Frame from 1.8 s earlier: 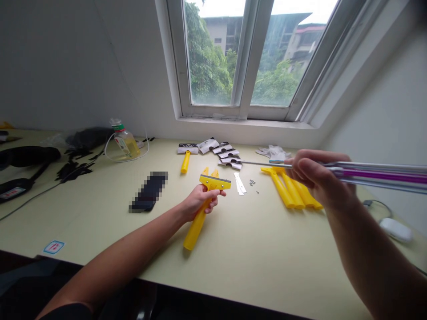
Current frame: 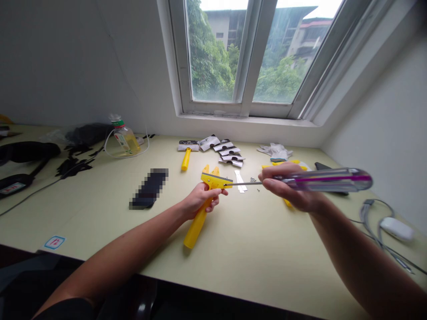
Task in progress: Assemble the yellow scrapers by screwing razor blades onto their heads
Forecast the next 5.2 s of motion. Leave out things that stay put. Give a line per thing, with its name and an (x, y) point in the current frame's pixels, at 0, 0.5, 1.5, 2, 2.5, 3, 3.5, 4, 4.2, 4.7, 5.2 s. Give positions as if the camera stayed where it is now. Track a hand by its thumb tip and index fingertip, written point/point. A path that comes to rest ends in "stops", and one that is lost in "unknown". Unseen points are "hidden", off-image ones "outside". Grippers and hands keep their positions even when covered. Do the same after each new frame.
yellow scraper with blade: (204, 208) (206, 211) (204, 209) (203, 206) (201, 204) (200, 203) stops
purple-handled screwdriver: (302, 180) (286, 168) (270, 156) (271, 162) (266, 171) (262, 175) (265, 164) stops
left hand: (224, 191)/(226, 194) (226, 193)/(226, 193) (222, 189)/(221, 190) (218, 184)/(217, 186) (217, 182)/(216, 185) (216, 180)/(214, 183) (215, 179)/(213, 182) stops
right hand: (263, 183)/(278, 193) (252, 168)/(284, 137) (269, 164)/(275, 138) (294, 161)/(288, 147) (294, 181)/(283, 174) (281, 177)/(275, 154) (282, 167)/(281, 144) (281, 167)/(284, 145) (282, 166)/(283, 147) (279, 169)/(283, 152) (280, 168)/(281, 146)

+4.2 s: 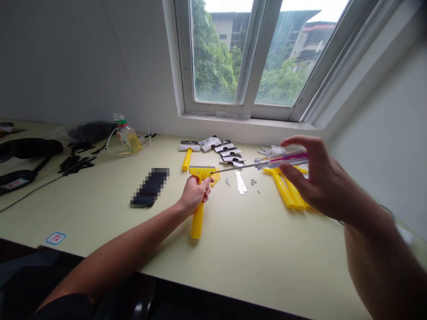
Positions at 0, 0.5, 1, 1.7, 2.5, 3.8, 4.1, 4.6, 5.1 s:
purple-handled screwdriver: (266, 163) (266, 166) (266, 164) (268, 168) (266, 164) (269, 176) (268, 187) stops
left hand: (213, 178)/(213, 181) (213, 179)/(213, 182) (214, 178)/(212, 182) (216, 179)/(213, 183) (214, 177)/(212, 181) (211, 176)/(210, 179) (212, 178)/(212, 180) (208, 177)/(213, 177) (204, 176)/(212, 175)
right hand: (283, 168)/(285, 150) (280, 172)/(285, 155) (282, 170)/(282, 148) (283, 170)/(281, 148) (278, 168)/(277, 154) (275, 181)/(279, 183) (275, 198)/(286, 205) (234, 157)/(233, 156) (206, 143)/(217, 139)

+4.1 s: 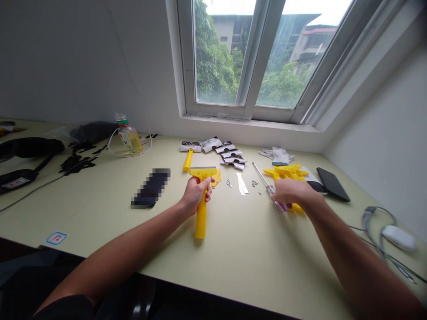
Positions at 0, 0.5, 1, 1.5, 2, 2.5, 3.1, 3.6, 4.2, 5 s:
yellow scraper with blade: (202, 201) (204, 199) (205, 195) (202, 186) (202, 144) (211, 151) (216, 158) (237, 173) (252, 180) (198, 153)
black and white cardboard sleeve: (211, 144) (211, 144) (211, 144) (214, 130) (226, 169) (224, 177) (222, 176) (234, 163) (245, 154) (200, 135)
left hand: (214, 179)/(213, 181) (210, 178)/(215, 178) (206, 177)/(213, 176) (206, 169)/(209, 164) (199, 126)/(195, 126) (207, 137)/(203, 136) (217, 141)/(212, 140) (228, 147)/(231, 152) (238, 157)/(241, 153) (193, 131)/(189, 131)
right hand: (277, 199)/(287, 206) (236, 158)/(234, 157) (207, 144)/(219, 139) (224, 131)/(224, 131) (238, 166)/(235, 165) (231, 172)/(230, 168) (228, 174)/(231, 168) (240, 164)/(249, 161) (252, 156)/(265, 143) (227, 183)/(226, 182)

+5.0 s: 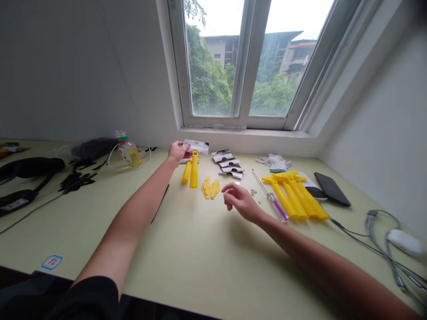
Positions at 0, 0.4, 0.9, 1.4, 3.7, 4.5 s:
yellow scraper with blade: (195, 165) (187, 168) (193, 171) (192, 165) (184, 166) (184, 166)
black and white cardboard sleeve: (196, 148) (192, 155) (201, 160) (195, 157) (188, 155) (188, 155)
yellow scraper handle: hidden hidden hidden hidden (300, 187) (216, 203)
left hand: (190, 144)/(186, 144) (188, 152)/(186, 152) (200, 160)/(196, 156) (193, 173)/(196, 164) unknown
right hand: (225, 195)/(223, 194) (215, 226)/(210, 226) (213, 228)/(209, 229) (213, 228)/(207, 230) (286, 175)/(295, 181) (246, 199)/(236, 183)

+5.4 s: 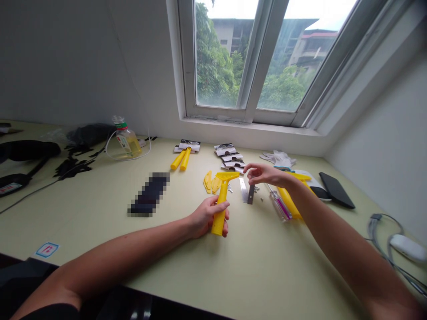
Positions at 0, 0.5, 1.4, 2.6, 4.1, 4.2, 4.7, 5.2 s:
yellow scraper handle: (222, 201) (237, 214) (235, 216) (224, 237) stops
steel razor blade: (251, 193) (266, 191) (253, 194) (241, 205) (233, 201) stops
yellow plastic clamp plate: (216, 183) (216, 183) (216, 183) (216, 183) (216, 181) (217, 180) (229, 175) (251, 181)
left hand: (229, 202)/(226, 203) (244, 232)/(235, 227) (242, 236)/(235, 228) (237, 206)/(238, 210) (233, 207)/(233, 210) stops
right hand: (248, 183)/(244, 174) (254, 177)/(251, 167) (245, 179)/(239, 172) (235, 201)/(233, 201) (218, 184)/(215, 172) (218, 187)/(214, 173) (236, 171)/(235, 175) (258, 179)/(259, 179)

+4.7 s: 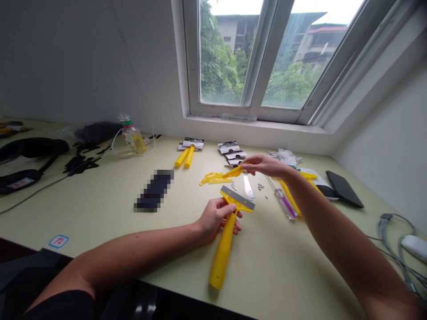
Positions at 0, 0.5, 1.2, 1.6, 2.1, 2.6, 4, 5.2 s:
yellow scraper handle: (228, 233) (228, 233) (229, 234) (229, 235) (228, 234) (229, 234) (219, 231) (217, 226)
steel razor blade: (238, 197) (238, 198) (239, 198) (242, 204) (241, 203) hidden (237, 197) (232, 189)
yellow plastic clamp plate: (234, 172) (258, 178) (254, 190) (239, 199) (240, 196) (239, 201) (235, 201) (230, 193)
left hand: (238, 206)/(239, 208) (238, 205)/(239, 208) (238, 206)/(239, 208) (239, 206)/(239, 208) (239, 206)/(240, 208) (239, 206)/(239, 208) (236, 201)/(234, 207) (231, 193)/(229, 200)
right hand: (241, 169)/(240, 173) (264, 176)/(264, 176) (250, 188)/(242, 178) (235, 194)/(234, 193) (237, 191)/(238, 193) (237, 195)/(237, 197) (241, 180)/(240, 184) (251, 192)/(247, 190)

